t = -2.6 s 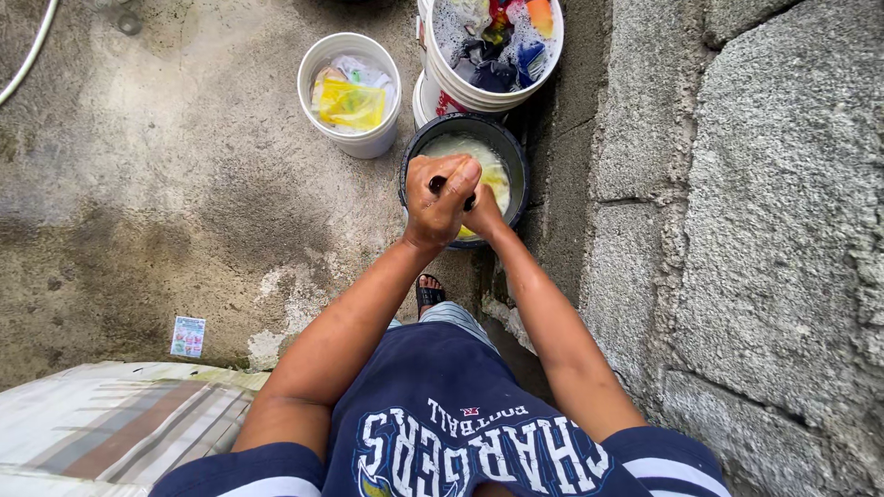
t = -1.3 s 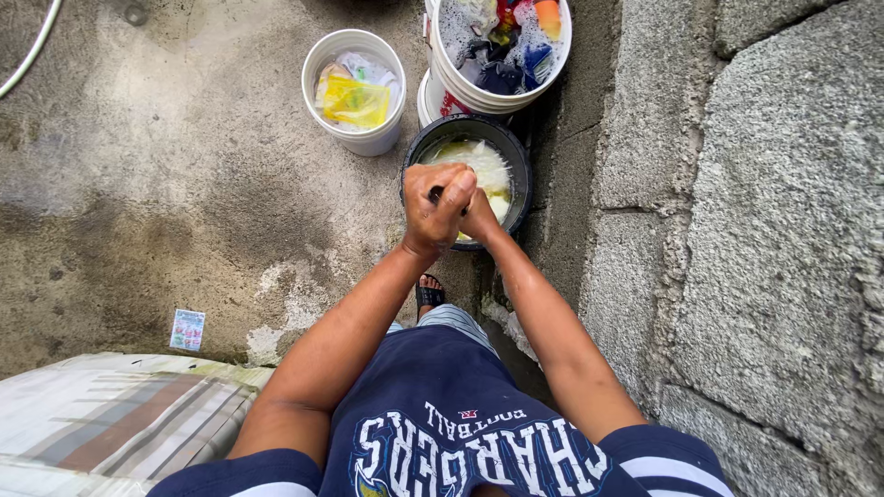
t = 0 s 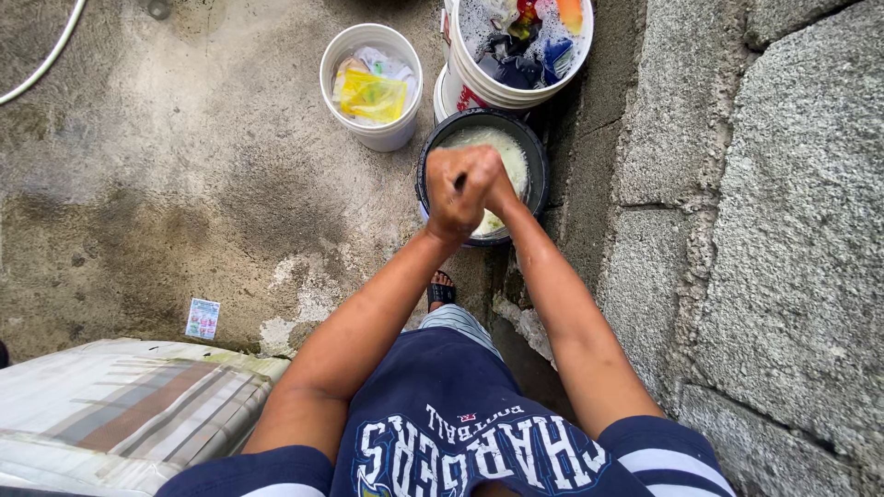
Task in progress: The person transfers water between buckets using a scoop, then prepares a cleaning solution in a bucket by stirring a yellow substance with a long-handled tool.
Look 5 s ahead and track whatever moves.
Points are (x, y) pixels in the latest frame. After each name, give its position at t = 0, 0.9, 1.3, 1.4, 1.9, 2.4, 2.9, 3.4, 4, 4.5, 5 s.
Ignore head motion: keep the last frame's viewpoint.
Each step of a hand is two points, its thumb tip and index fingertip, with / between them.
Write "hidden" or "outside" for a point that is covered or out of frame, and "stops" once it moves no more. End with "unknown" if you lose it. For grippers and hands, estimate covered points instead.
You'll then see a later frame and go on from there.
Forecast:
long-handled metal spatula with black grip: (470, 189) (490, 159) (458, 135) (438, 134) (340, 192) (260, 231) (496, 127) (466, 146) (476, 165) (483, 160) (474, 141)
left hand: (490, 152)/(481, 176) (514, 120)/(496, 145) (409, 53)/(429, 60) (331, 41)/(366, 56) outside/(94, 155) outside/(34, 263) (400, 206)/(352, 151) outside (466, 139)/(465, 151) (500, 122)/(500, 122) (475, 113)/(491, 112)
right hand: (459, 179)/(464, 175) (474, 160)/(477, 157) (450, 153)/(466, 147) (440, 165)/(451, 138) (497, 189)/(479, 209) (500, 169)/(476, 164) outside (408, 10)/outside (485, 175)/(485, 164) (479, 157)/(471, 146) (477, 167)/(468, 157)

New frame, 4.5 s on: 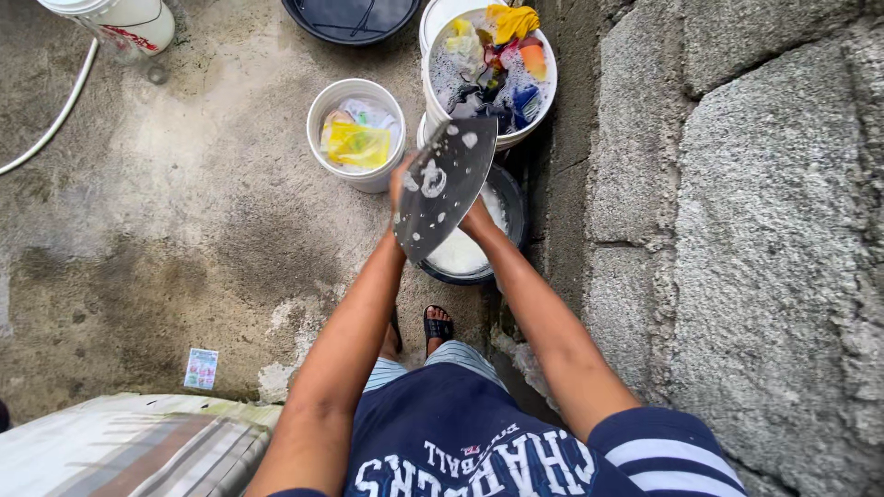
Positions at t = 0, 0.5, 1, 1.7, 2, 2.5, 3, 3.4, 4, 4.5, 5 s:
long-handled metal spatula with black grip: (442, 193) (435, 175) (475, 193) (470, 173) (492, 157) (449, 183) (466, 176) (483, 192) (490, 177) (490, 182) (511, 180)
left hand: (443, 159)/(446, 159) (427, 150)/(445, 148) (463, 166)/(472, 162) (458, 155)/(459, 145) (473, 158)/(480, 136) (431, 172)/(434, 160) (442, 151)/(443, 128) (454, 158)/(459, 148) (466, 170)/(463, 157) (468, 179)/(466, 149) (472, 154)/(476, 138)
right hand: (444, 189)/(437, 178) (444, 198)/(436, 189) (446, 185)/(445, 178) (444, 186)/(446, 174) (462, 201)/(467, 188) (417, 216)/(418, 200) (415, 200)/(416, 182) (442, 193)/(445, 173) (448, 205)/(449, 186) (469, 190)/(473, 171) (481, 178)/(489, 159)

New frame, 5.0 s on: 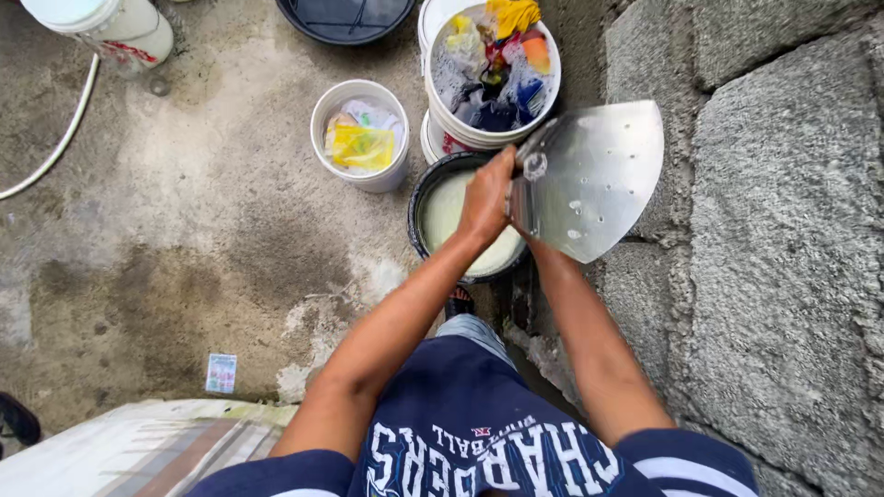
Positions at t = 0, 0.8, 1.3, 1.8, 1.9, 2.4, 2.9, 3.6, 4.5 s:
long-handled metal spatula with black grip: (546, 191) (481, 164) (435, 178) (416, 176) (427, 166) (430, 158) (375, 149) (277, 269) (453, 190)
left hand: (512, 168)/(514, 151) (472, 118)/(476, 107) (443, 126)/(447, 122) (427, 117)/(428, 115) (432, 109)/(432, 107) (436, 104)/(433, 106) (305, 45)/(311, 49) (104, 332)/(125, 333) (498, 201)/(492, 159)
right hand: (511, 188)/(518, 168) (472, 206)/(474, 182) (485, 237)/(489, 210) (494, 245)/(499, 219) (490, 248)/(493, 221) (486, 252)/(488, 225) (480, 244)/(488, 219) (409, 170)/(400, 192) (405, 142)/(430, 139)

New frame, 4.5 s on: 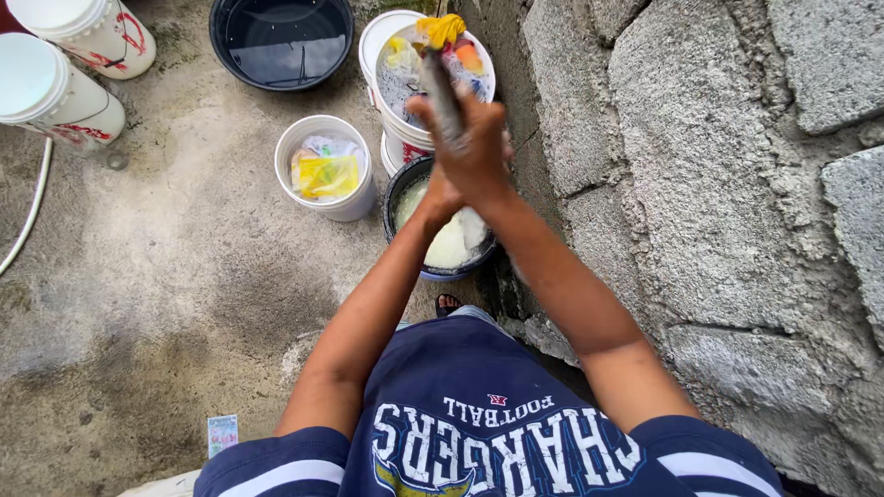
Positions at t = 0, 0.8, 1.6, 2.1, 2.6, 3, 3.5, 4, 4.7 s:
long-handled metal spatula with black grip: (453, 159) (423, 202) (380, 200) (397, 201) (407, 209) (389, 196) (401, 206) (420, 200) (390, 194)
left hand: (491, 168)/(480, 137) (370, 148)/(372, 168) (332, 142)/(330, 156) (332, 144)/(334, 158) (371, 165)/(373, 186) (354, 144)/(356, 173) (356, 156)/(357, 172) (385, 152)/(384, 173) (363, 139)/(366, 168)
right hand: (414, 106)/(431, 111) (417, 224)/(422, 203) (368, 218)/(367, 203) (381, 211)/(394, 213) (401, 221)/(399, 216) (376, 215)/(378, 209) (394, 219)/(393, 218) (410, 208)/(409, 207) (375, 212)/(379, 203)

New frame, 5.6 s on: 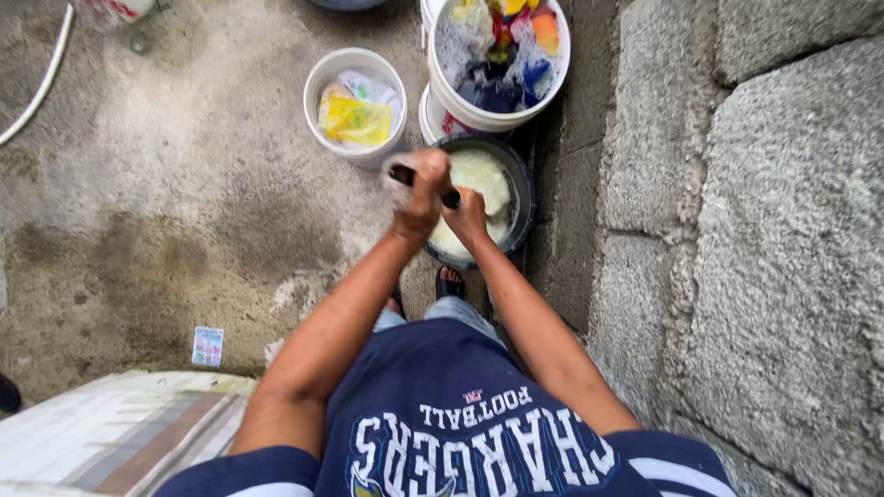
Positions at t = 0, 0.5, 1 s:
long-handled metal spatula with black grip: (456, 202) (406, 196) (441, 188)
left hand: (438, 154)/(435, 183) (351, 144)/(354, 176) (458, 162)/(444, 184)
right hand: (440, 201)/(447, 206) (380, 193)/(387, 194) (418, 183)/(415, 171)

